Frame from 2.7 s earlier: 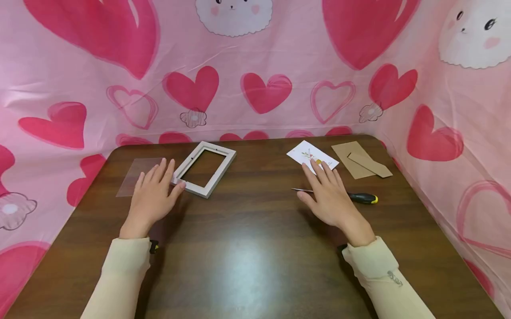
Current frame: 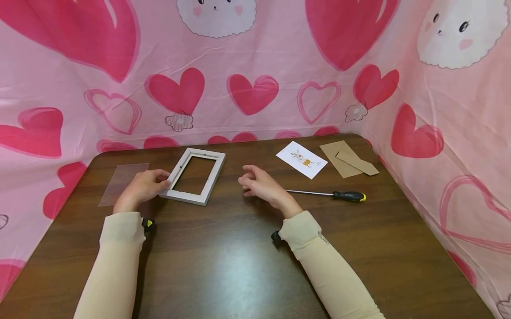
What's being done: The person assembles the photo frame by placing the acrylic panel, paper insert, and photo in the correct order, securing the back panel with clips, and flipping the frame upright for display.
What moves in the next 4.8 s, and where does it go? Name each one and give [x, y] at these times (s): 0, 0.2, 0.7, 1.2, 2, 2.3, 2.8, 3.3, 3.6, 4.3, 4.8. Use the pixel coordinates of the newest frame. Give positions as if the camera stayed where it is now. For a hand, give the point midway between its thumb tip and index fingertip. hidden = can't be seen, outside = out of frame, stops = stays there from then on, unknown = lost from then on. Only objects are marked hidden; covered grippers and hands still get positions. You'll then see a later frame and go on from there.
white photo frame: [194, 175] [195, 176] [205, 176] [216, 178] [230, 181] [234, 182] [239, 182] stops
left hand: [167, 180] [170, 182] [181, 183] [193, 187] [208, 191] [212, 192] [216, 194] [217, 195] [218, 195] [175, 168] [123, 170]
right hand: [239, 174] [238, 175] [240, 176] [241, 178] [250, 179] [253, 180] [257, 180] stops

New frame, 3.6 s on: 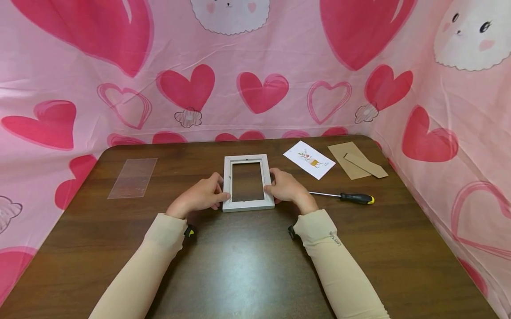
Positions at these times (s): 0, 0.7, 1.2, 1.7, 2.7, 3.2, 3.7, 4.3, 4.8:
clear acrylic panel: [133, 177] [133, 177] [133, 177] [133, 177] [133, 178] [138, 176] [146, 172] [159, 166] [197, 165]
left hand: [225, 192] [183, 165] [133, 164] [118, 184] [111, 193] [120, 190] [127, 181] [145, 172] [181, 169]

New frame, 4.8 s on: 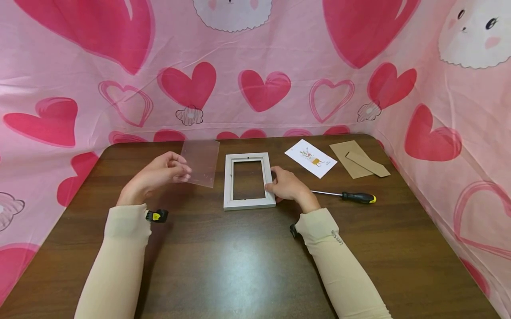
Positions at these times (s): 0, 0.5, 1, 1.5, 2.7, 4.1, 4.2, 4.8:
clear acrylic panel: [198, 163] [228, 167] [242, 172] [247, 176] stops
left hand: [182, 167] [213, 174] [228, 179] [235, 182] stops

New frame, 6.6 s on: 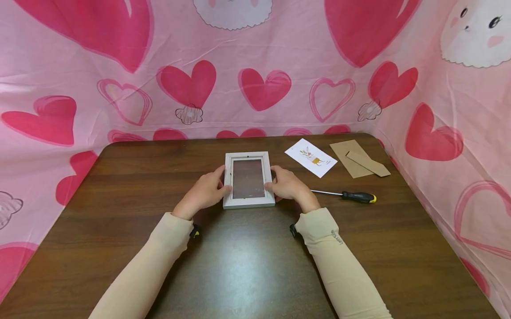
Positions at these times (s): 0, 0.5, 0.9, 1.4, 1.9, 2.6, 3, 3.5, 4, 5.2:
white illustrated photo card: [311, 157] [311, 157] [311, 157] [311, 157] [311, 157] [305, 156] [305, 157] [302, 153] [304, 143] [274, 143]
right hand: [267, 177] [267, 176] [267, 177] [295, 158] [311, 159] [310, 169] [309, 167] [311, 168] [314, 152] [282, 146]

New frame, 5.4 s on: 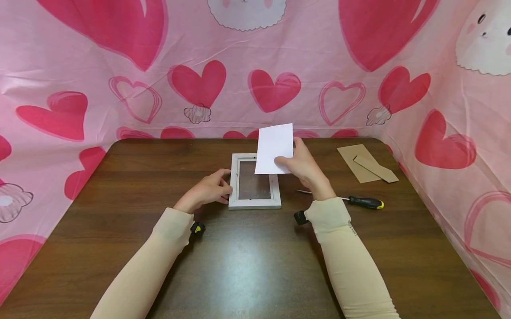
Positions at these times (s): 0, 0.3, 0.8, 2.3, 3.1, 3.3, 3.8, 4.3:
white illustrated photo card: [274, 149] [265, 158] [259, 167] [255, 177] stops
right hand: [281, 150] [272, 158] [265, 165] [271, 169] [264, 174] stops

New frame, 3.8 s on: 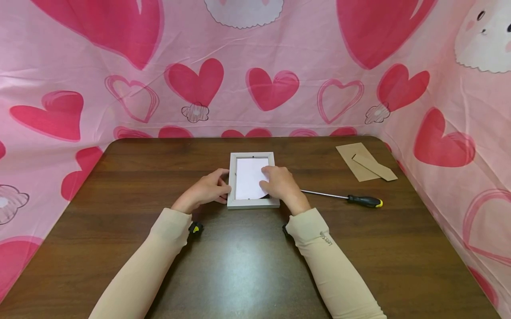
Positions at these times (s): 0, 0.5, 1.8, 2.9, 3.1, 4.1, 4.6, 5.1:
right hand: [262, 175] [261, 176] [265, 168] [367, 153] [371, 158] [375, 168] [377, 168] unknown

